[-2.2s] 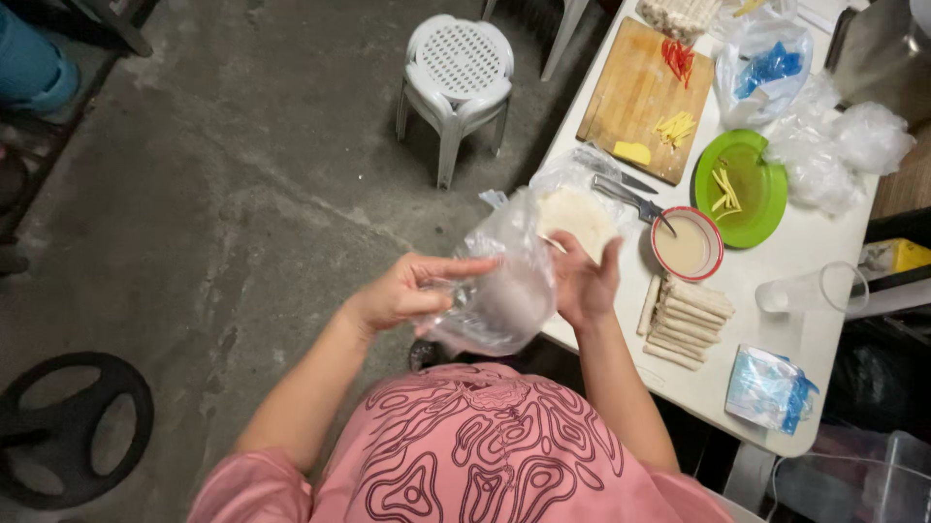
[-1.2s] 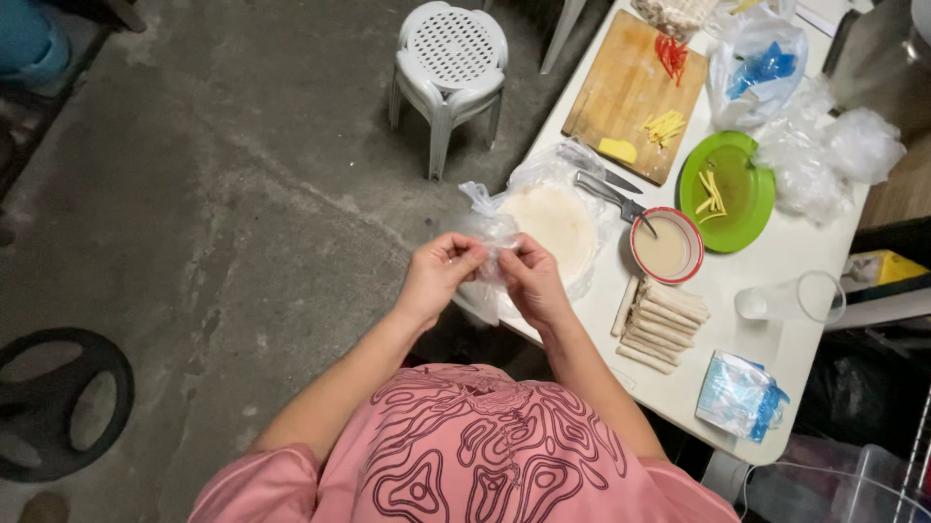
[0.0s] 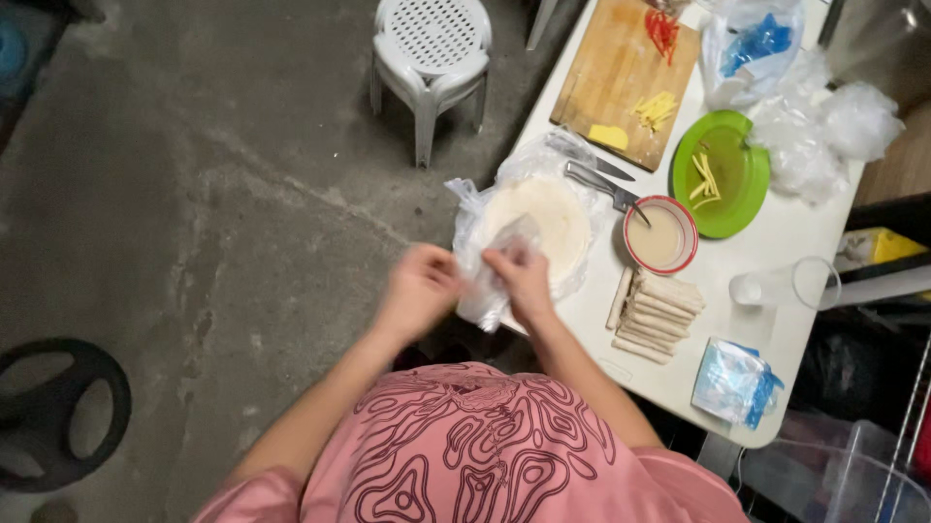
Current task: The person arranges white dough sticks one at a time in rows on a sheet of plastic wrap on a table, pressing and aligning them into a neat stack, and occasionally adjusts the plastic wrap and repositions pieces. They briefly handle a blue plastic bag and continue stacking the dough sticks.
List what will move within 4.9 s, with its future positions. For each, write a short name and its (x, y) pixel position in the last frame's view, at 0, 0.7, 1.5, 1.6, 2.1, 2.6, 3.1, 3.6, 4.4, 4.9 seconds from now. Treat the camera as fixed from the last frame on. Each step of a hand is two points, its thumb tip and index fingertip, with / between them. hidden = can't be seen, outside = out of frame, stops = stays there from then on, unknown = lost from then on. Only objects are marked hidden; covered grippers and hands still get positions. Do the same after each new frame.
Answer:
clear plastic bag: (495, 273) (456, 286) (535, 209) (582, 264) (534, 253) (539, 252) (541, 251) (538, 255) (518, 257) (525, 259)
white rolled dough sticks: hidden hidden hidden hidden hidden hidden (670, 291) (662, 302) (543, 238) (549, 229)
left hand: (461, 285)/(447, 269) (466, 262)/(471, 255) (462, 249)/(489, 214) (483, 264)/(502, 244) (509, 267)/(537, 240) (520, 304)/(561, 265) (505, 283)/(539, 255) (509, 281)/(535, 245) (518, 299)/(509, 252) (523, 295)/(524, 279)
right hand: (490, 257)/(498, 259) (483, 292)/(498, 273) (561, 273)/(575, 231) (586, 273)/(597, 260) (542, 275)/(545, 265) (518, 241)/(546, 223) (661, 318)/(673, 291) (669, 316)/(675, 300) (530, 257)/(549, 231) (541, 240)/(556, 218)

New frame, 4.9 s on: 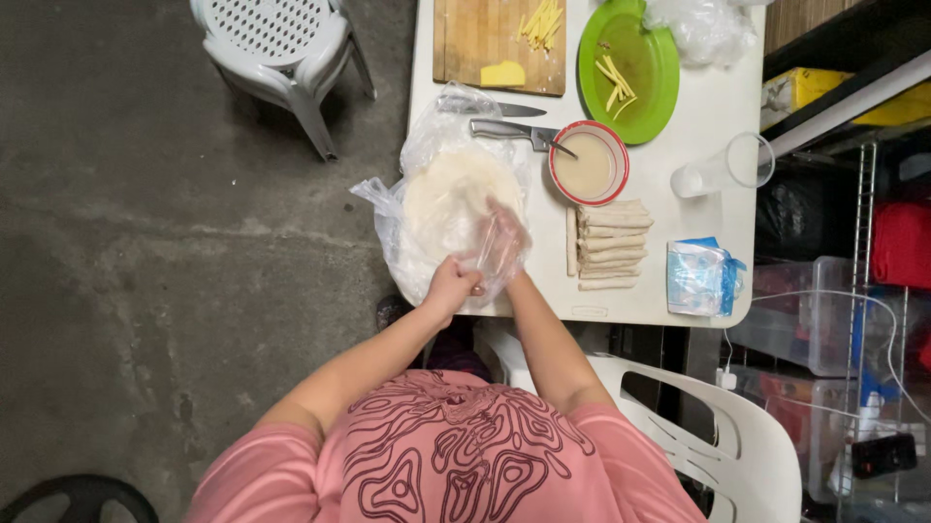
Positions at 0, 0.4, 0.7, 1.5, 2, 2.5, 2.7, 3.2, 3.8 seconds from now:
left hand: (477, 275)/(473, 257) (457, 268)/(452, 263) (456, 271)/(455, 265) (449, 272)/(446, 263) (468, 301)/(462, 271) (477, 309)/(490, 295) (479, 299)/(492, 281) (467, 284)/(481, 263) (480, 291)/(503, 261)
right hand: (473, 215)/(480, 188) (493, 232)/(488, 202) (500, 241)/(496, 221) (488, 249)/(487, 229) (620, 257)/(628, 228) (618, 244)/(625, 232) (618, 243)/(625, 232) (618, 247)/(627, 239) (490, 284)/(496, 280)

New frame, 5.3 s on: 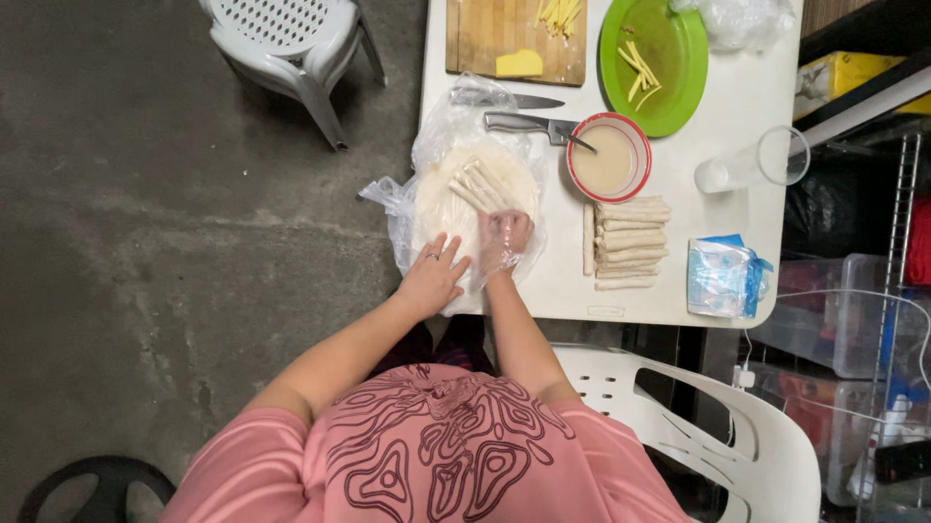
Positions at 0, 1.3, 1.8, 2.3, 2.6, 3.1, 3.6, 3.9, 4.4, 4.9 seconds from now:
white rolled dough sticks: hidden (630, 249) (581, 267) (458, 211) (460, 206) (451, 202) stops
left hand: (461, 292)/(468, 256) (480, 289)/(491, 275) (489, 282)/(501, 252) (481, 287)/(502, 256) (476, 288)/(497, 258) (471, 292)/(491, 266) (476, 282)/(499, 254) (476, 285)/(492, 263) (480, 290)/(495, 267) (482, 276)/(492, 253)
right hand: (481, 214)/(493, 217) (643, 264)/(640, 241) (593, 283)/(594, 257) (463, 225)/(473, 201) (474, 246)/(481, 219) (477, 237)/(480, 226) (484, 236)/(490, 228) (605, 264)/(608, 253) (638, 241)/(645, 231) (641, 242)/(650, 235)

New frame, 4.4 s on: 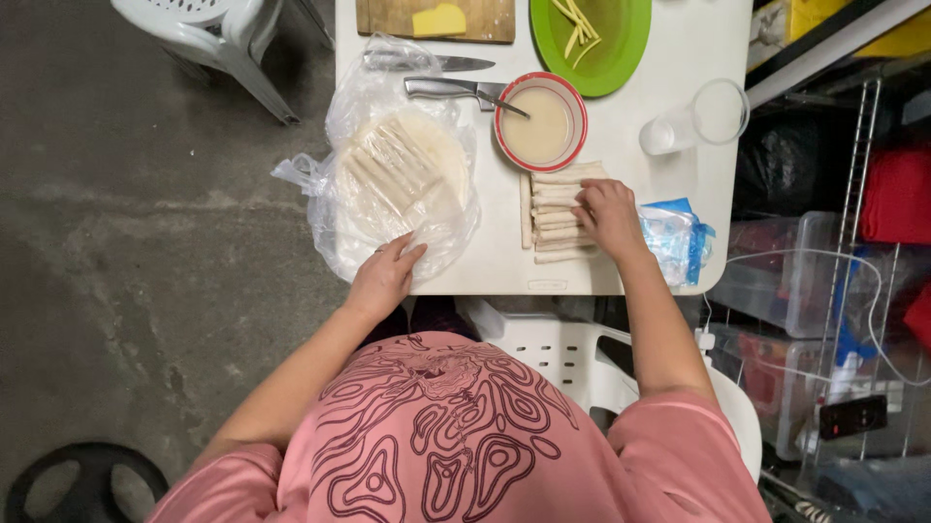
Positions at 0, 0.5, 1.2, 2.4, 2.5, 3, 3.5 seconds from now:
white rolled dough sticks: (563, 202) (560, 199) (395, 219) (363, 192) (363, 191) (364, 200) (364, 200)
right hand: (575, 211)/(581, 200) (579, 212)/(587, 203) (413, 244)/(420, 232) (392, 240)/(389, 220) (395, 240)/(397, 214) (568, 243)/(571, 212) (575, 246)/(578, 228)

